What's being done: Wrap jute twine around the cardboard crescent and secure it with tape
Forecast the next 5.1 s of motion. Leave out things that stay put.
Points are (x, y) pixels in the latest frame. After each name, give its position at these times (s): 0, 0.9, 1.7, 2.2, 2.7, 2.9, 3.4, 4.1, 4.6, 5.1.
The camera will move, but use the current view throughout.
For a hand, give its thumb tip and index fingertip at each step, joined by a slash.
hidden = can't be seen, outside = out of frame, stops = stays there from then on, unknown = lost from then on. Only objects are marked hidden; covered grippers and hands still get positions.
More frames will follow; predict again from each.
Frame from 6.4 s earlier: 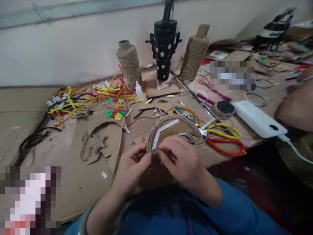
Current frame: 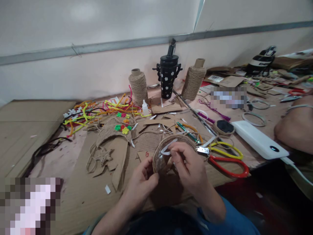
twine-edged cardboard crescent: (162, 149) (154, 162) (153, 159) (152, 154) (151, 154) (152, 156) (150, 158) (150, 160) (152, 160) (155, 156)
white tape backing strip: (166, 147) (161, 159) (177, 148) (239, 134) hidden hidden hidden hidden hidden hidden
left hand: (164, 175)/(164, 162) (158, 166)/(162, 159) (152, 163)/(155, 159) (150, 161)/(151, 158) (150, 161)/(152, 159) (150, 162)/(154, 158) (153, 164)/(157, 157) (154, 164)/(157, 159) (154, 165)/(157, 158) (151, 163)/(154, 157)
right hand: (175, 151)/(170, 154) (169, 159)/(167, 162) (191, 147)/(190, 147) (241, 145)/(238, 140) unknown

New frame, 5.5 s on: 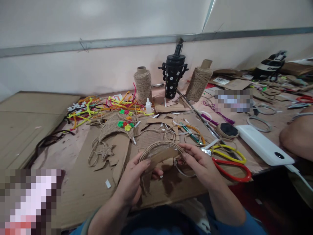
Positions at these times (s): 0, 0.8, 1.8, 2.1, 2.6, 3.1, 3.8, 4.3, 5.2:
twine-edged cardboard crescent: (156, 155) (160, 181) (162, 187) (157, 193) (156, 187) (154, 172) (154, 168) (155, 170) (153, 164)
left hand: (153, 160)/(157, 155) (162, 168)/(162, 166) (163, 170)/(166, 172) (162, 167)/(168, 171) (160, 162)/(166, 167) (156, 160)/(154, 151) (156, 158)/(152, 149) (155, 159)/(153, 150) (153, 157)/(149, 148)
right hand: (182, 153)/(176, 147) (176, 161)/(166, 159) (173, 164)/(161, 166) (168, 162)/(159, 157) (174, 157)/(166, 153) (184, 156)/(178, 152) (181, 154)/(175, 151) (178, 151)/(172, 151) (189, 160)/(184, 148)

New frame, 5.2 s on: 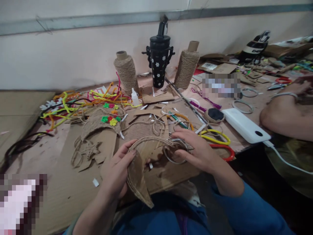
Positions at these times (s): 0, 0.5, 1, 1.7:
twine-edged cardboard crescent: (140, 157) (139, 155) (138, 157) (128, 164)
left hand: (139, 150)/(136, 140) (138, 150)/(136, 141) (137, 151)/(137, 141) (127, 149)/(131, 144)
right hand: (176, 148)/(171, 137) (175, 148)/(171, 142) (167, 142)/(161, 137) (160, 156)/(154, 151)

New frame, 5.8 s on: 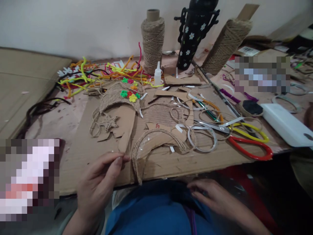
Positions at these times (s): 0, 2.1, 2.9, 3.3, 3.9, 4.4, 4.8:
thin white tape roll: (202, 138) (194, 128) (232, 127) (197, 133) (183, 147) (179, 164) (176, 182)
right hand: (192, 189)/(187, 187) (203, 136)/(203, 138) (293, 136)/(271, 140) (235, 146)/(228, 151) (198, 179)/(205, 167) (188, 164)/(176, 161) (177, 199)/(172, 176)

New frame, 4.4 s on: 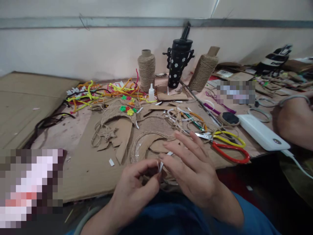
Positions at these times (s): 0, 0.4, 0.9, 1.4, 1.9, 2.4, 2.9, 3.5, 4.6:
twine-edged cardboard crescent: (144, 142) (144, 142) (144, 142) (144, 142) (148, 136) (157, 145) (153, 151) (155, 148) (164, 160)
thin white tape roll: (169, 168) (166, 182) (162, 183) (199, 176) (206, 169) (200, 168) (198, 162) (198, 157) (193, 162)
left hand: (162, 173)/(168, 169) (159, 180)/(155, 182) (155, 177)/(152, 180) (147, 146)/(147, 140) (148, 140)/(148, 132) (157, 148)/(161, 132) (165, 142)/(168, 137) (166, 140)/(170, 135) (171, 148)/(175, 144)
right hand: (173, 163)/(161, 159) (163, 192)/(159, 171) (162, 180)/(154, 176) (190, 156)/(191, 162) (196, 144)/(196, 151) (180, 145)/(182, 151) (183, 144)/(186, 150) (184, 144)/(185, 150) (178, 145)/(179, 151)

